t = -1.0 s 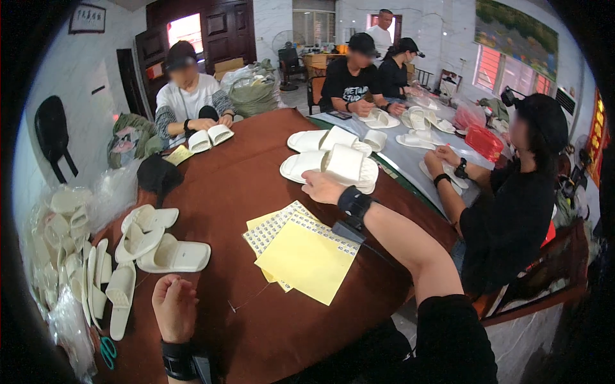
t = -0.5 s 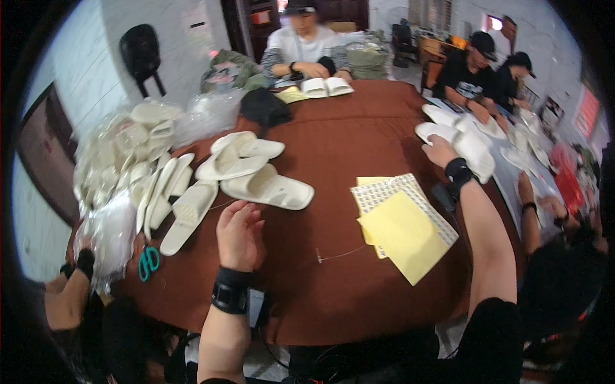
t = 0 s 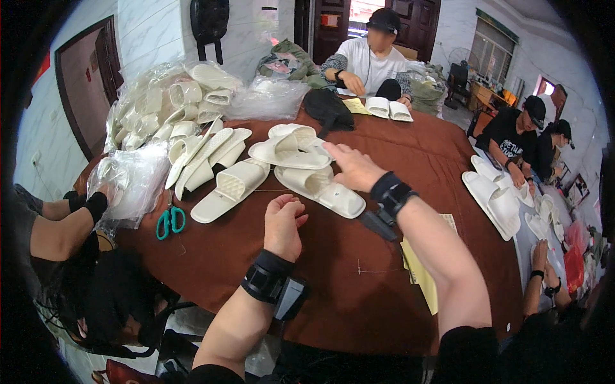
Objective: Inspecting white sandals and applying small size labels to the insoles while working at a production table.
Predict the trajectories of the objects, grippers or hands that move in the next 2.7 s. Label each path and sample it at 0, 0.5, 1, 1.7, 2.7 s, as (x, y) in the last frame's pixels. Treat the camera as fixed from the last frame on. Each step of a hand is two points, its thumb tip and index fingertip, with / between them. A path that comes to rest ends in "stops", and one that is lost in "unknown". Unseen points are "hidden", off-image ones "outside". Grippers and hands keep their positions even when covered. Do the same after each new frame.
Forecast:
white slide sandal: (320, 190) (352, 169) (445, 149) (443, 135) (413, 231)
white slide sandal: (231, 190) (231, 190) (389, 186) (413, 196) (354, 244)
left hand: (296, 202)/(291, 194) (306, 202)/(302, 193) (302, 196)/(300, 187) (336, 206)/(332, 194) (352, 222)/(350, 208)
right hand: (340, 180)/(330, 146) (364, 141)/(356, 126) (461, 133)/(457, 115) (459, 116)/(453, 99) (432, 210)/(426, 196)

